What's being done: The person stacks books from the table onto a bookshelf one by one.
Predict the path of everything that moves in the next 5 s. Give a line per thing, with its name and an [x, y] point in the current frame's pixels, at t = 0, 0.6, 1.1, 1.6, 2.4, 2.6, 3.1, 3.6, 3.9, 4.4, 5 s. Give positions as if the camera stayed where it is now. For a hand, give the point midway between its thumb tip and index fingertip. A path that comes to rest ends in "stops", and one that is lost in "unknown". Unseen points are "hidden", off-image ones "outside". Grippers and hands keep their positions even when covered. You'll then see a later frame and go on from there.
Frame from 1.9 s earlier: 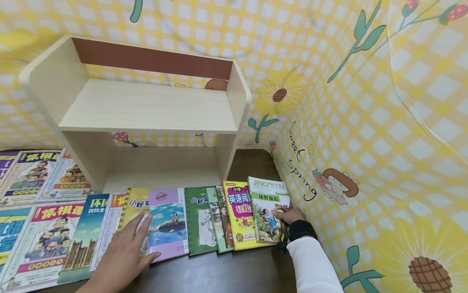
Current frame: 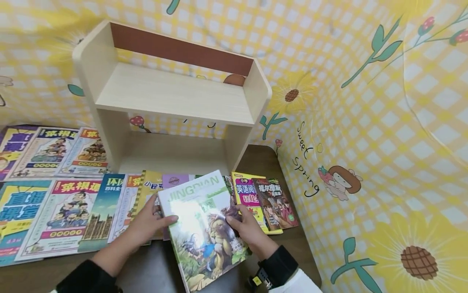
white and green book with lion cover: [203, 228] [193, 230] [184, 204] [178, 161] [183, 130] [183, 126] [181, 120] [181, 109] [183, 105] [183, 98] [184, 95]
left hand: [161, 202] [152, 207] [133, 191] [120, 165] [131, 133] [137, 130] [142, 130] [141, 119] [144, 116] [146, 111] [146, 106]
right hand: [222, 212] [209, 205] [214, 185] [237, 166] [222, 144] [221, 142] [219, 137] [217, 126] [213, 124] [211, 116] [210, 112]

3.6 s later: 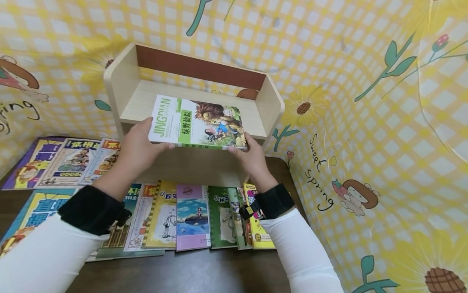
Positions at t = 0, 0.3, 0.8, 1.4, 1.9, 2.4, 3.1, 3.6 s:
white and green book with lion cover: [197, 122] [199, 118] [199, 111] [200, 108] stops
left hand: [160, 131] [162, 128] [164, 123] [165, 119] [165, 119] [162, 118] [162, 185] [166, 200]
right hand: [231, 138] [226, 136] [225, 128] [224, 124] [225, 123] [236, 129] [288, 187] [292, 222]

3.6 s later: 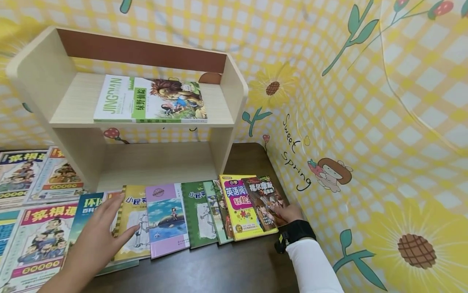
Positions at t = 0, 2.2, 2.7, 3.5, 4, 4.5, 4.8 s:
dark brown Sherlock Holmes book: [268, 204] hidden [269, 205] [268, 212] [268, 216] stops
left hand: [127, 208] [130, 233] [130, 235] [134, 232] [134, 231] [134, 232] [130, 233]

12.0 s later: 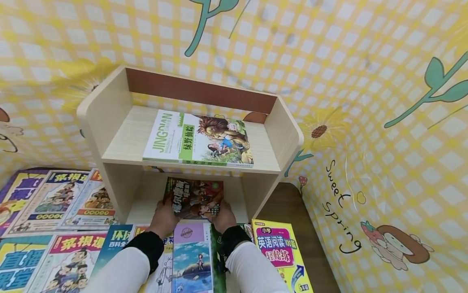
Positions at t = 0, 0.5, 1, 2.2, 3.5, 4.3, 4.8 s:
yellow and pink English reading book: [281, 255] [281, 255] [281, 255] [281, 255] [283, 258] [283, 271] [228, 289]
left hand: [168, 207] [168, 208] [162, 207] [163, 256] [178, 272] [179, 273] [175, 276]
right hand: [206, 206] [208, 205] [216, 213] [288, 275] [295, 274] [301, 280] [254, 279]

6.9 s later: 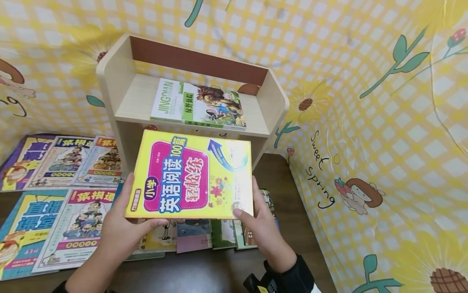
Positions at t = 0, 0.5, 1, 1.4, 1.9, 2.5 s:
yellow and pink English reading book: [192, 176] [194, 149] [199, 132] [199, 123] [200, 110] [201, 104]
left hand: [144, 192] [149, 164] [161, 140] [162, 128] [166, 116] [169, 110]
right hand: [236, 189] [235, 169] [235, 150] [235, 141] [232, 125] [228, 120]

